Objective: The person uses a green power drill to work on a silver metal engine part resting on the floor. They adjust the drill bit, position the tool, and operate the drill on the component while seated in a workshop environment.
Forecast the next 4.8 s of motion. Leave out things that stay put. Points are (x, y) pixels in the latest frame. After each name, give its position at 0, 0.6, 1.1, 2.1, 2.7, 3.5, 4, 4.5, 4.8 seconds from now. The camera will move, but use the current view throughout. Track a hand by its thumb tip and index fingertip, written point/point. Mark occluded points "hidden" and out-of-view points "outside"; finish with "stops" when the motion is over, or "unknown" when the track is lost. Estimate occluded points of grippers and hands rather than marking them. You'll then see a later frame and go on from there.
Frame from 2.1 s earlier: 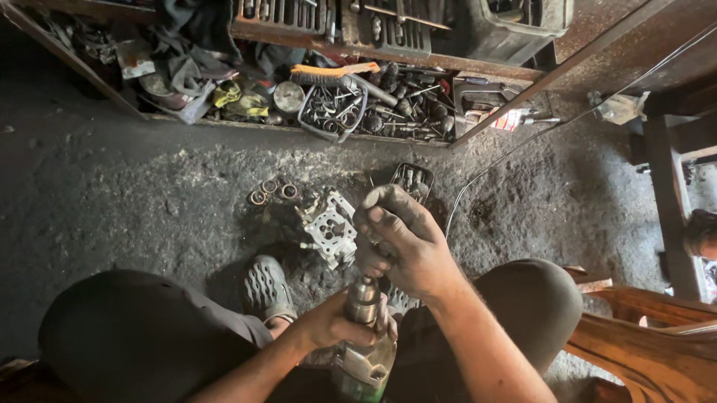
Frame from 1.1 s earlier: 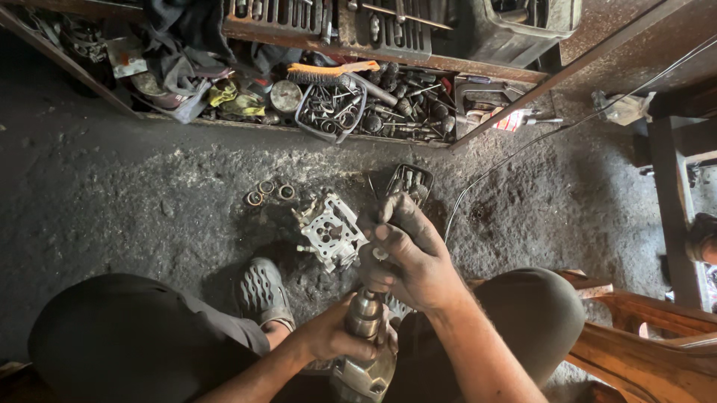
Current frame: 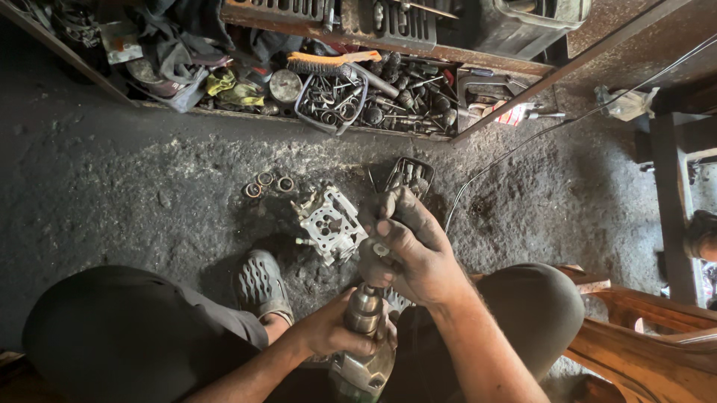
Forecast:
green power drill: (362, 363) outside outside outside outside outside outside outside outside
small dark cylindrical metal piece: (382, 223) (311, 340) outside outside outside outside outside outside outside
left hand: (374, 362)/(394, 329) outside outside outside outside outside outside outside outside
right hand: (376, 237)/(381, 231) (311, 346)/(319, 330) outside outside outside outside outside outside outside

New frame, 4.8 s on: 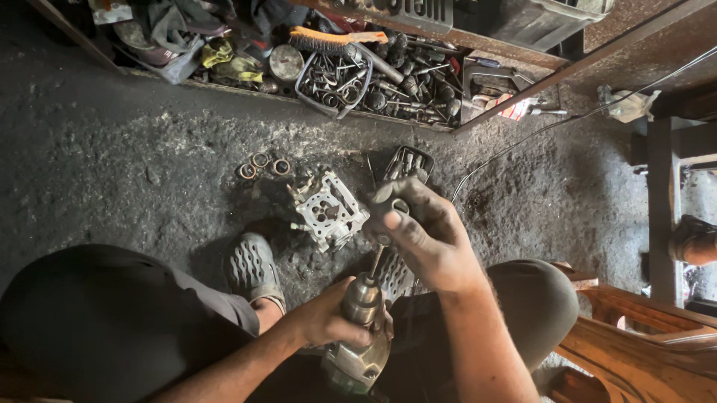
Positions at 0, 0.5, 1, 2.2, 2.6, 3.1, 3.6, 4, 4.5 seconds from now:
green power drill: (356, 351) (320, 360) (314, 348) (296, 368) (288, 366) (270, 373) (279, 378) (276, 367) (261, 374)
small dark cylindrical metal piece: (392, 213) (343, 220) (336, 206) (312, 234) (300, 233) (281, 241) (289, 248) (286, 243) (269, 249)
left hand: (373, 350)/(396, 323) (335, 351)/(357, 326) (329, 342)/(357, 310) (309, 363)/(330, 339) (299, 361)/(327, 338) (282, 365)/(320, 318) (288, 371)/(316, 350) (286, 363)/(313, 344) (269, 370)/(303, 349)
right hand: (399, 227)/(386, 207) (348, 219)/(331, 217) (345, 208)/(325, 199) (329, 233)/(310, 234) (316, 231)/(301, 232) (295, 240)/(284, 241) (301, 243)/(290, 244) (298, 244)/(290, 243) (278, 250)/(272, 250)

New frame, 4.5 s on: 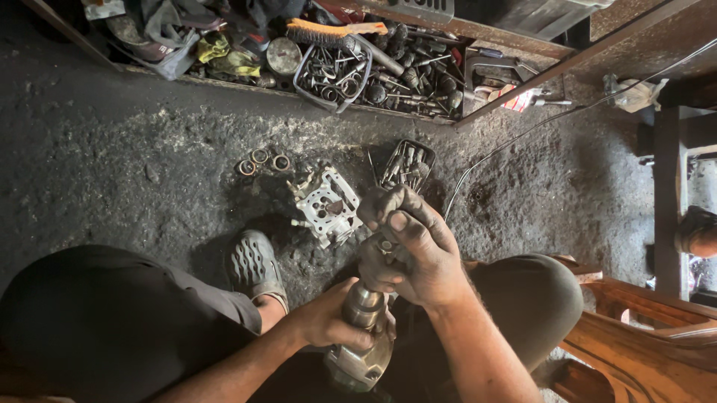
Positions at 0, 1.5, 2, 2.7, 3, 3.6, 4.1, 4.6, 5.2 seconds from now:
green power drill: (358, 354) (273, 373) outside outside outside (206, 367) (188, 348) (162, 358) (157, 361)
small dark cylindrical metal piece: (385, 218) (270, 240) (238, 283) (224, 304) (240, 269) (191, 212) (167, 188) (152, 201) (139, 205)
left hand: (370, 349)/(396, 329) (288, 370)/(321, 338) outside/(297, 369) outside/(283, 395) outside/(275, 381) (228, 359)/(263, 324) (213, 342)/(252, 301) (183, 353)/(226, 318) (180, 351)/(216, 323)
right hand: (399, 218)/(387, 221) (266, 254)/(269, 262) (234, 296)/(243, 297) (230, 318)/(232, 319) (243, 265)/(237, 260) (198, 209)/(202, 238) (170, 184)/(185, 216) (145, 200)/(174, 229) (134, 206)/(161, 232)

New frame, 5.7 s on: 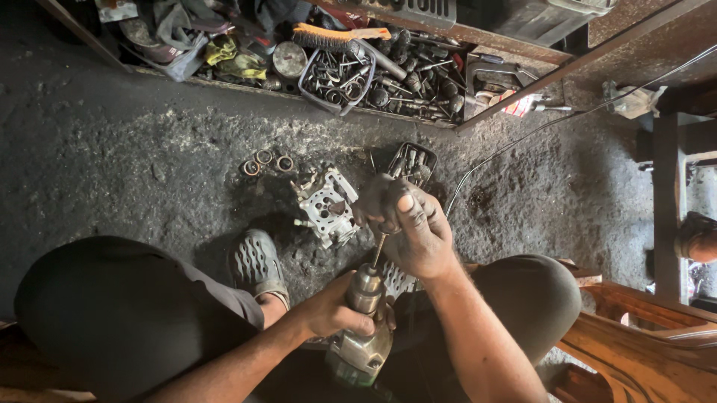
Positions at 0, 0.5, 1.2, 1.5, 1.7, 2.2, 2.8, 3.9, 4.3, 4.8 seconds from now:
green power drill: (360, 341) (359, 342) (359, 349) (353, 348) (349, 348) (348, 346) (339, 339) (330, 332) (330, 323) (328, 314)
small dark cylindrical metal piece: (389, 205) (389, 205) (389, 212) (381, 207) (387, 200) (381, 210) (369, 202) (354, 203) (351, 194) (352, 182)
left hand: (378, 332)/(400, 310) (377, 331)/(402, 305) (379, 336)/(397, 311) (371, 336)/(393, 304) (368, 336)/(389, 302) (364, 334)/(386, 309) (355, 328)/(371, 309) (348, 322)/(372, 287) (351, 316)/(367, 296) (347, 304)/(371, 278)
right hand: (411, 203)/(396, 226) (411, 199)/(392, 224) (408, 205)/(388, 231) (407, 198)/(386, 222) (402, 194)/(389, 184) (396, 212)/(376, 221) (389, 207)/(370, 221) (363, 194)/(351, 191) (359, 187)/(350, 187) (358, 175)/(350, 172)

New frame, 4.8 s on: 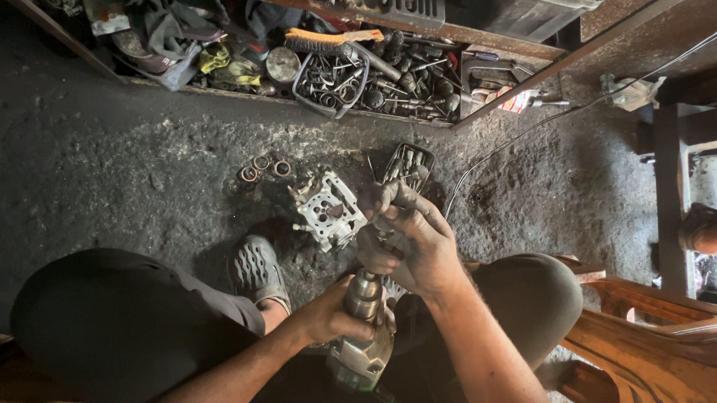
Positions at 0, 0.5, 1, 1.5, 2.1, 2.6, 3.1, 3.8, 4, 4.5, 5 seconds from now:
green power drill: (360, 348) (355, 349) (355, 350) (353, 344) (358, 341) (361, 346) (358, 344) (375, 326) (375, 327) (380, 334) (385, 336)
small dark cylindrical metal piece: (384, 219) (379, 222) (376, 223) (377, 215) (381, 213) (382, 217) (387, 215) (397, 205) (397, 205) (403, 216) (407, 218)
left hand: (379, 338)/(400, 309) (378, 341)/(403, 303) (377, 342)/(396, 311) (375, 335)/(398, 301) (378, 332)/(406, 294) (382, 334)/(412, 295) (385, 333)/(404, 294) (399, 318)/(422, 281) (398, 319)/(420, 282) (405, 328)/(428, 282) (412, 330)/(435, 283)
right hand: (390, 211)/(382, 209) (386, 213)/(380, 215) (385, 214)/(377, 214) (385, 203)/(378, 206) (390, 202)/(385, 207) (398, 210)/(385, 216) (404, 203)/(375, 210) (407, 195)/(401, 195) (407, 198)/(400, 197) (412, 208)/(405, 208) (415, 210)/(408, 210)

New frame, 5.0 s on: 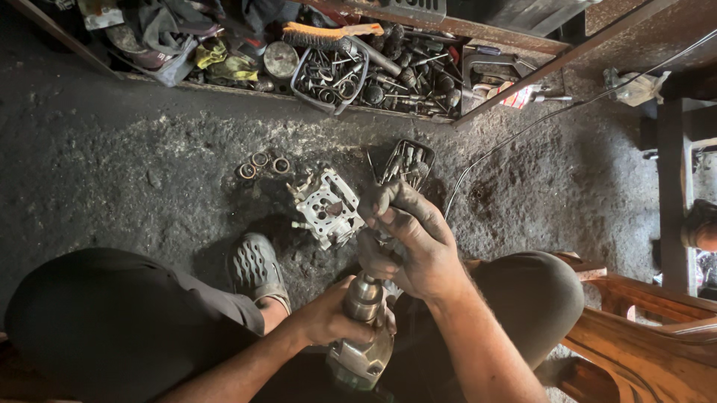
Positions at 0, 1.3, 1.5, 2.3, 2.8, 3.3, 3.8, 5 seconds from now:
green power drill: (360, 349) (355, 352) (347, 356) (283, 338) (264, 344) (258, 331) (286, 319) (286, 317)
small dark cylindrical metal piece: (381, 221) (433, 174) hidden hidden hidden hidden hidden hidden
small brown piece of sandpaper: (333, 208) (333, 208) (333, 208) (299, 205) (310, 195) (324, 185) (330, 185) (317, 185)
left hand: (388, 343)/(417, 290) (391, 330)/(405, 310) (386, 313)/(390, 304) (326, 288)/(343, 281) (310, 293)/(322, 293) (299, 284)/(327, 271) (329, 276)/(349, 261) (328, 272)/(347, 259)
right hand: (390, 212)/(382, 212) (410, 154)/(403, 159) (385, 173)/(391, 189) (280, 197)/(274, 188) (275, 193)/(278, 181) (318, 195)/(315, 191) (326, 194)/(328, 182) (316, 182)/(304, 193)

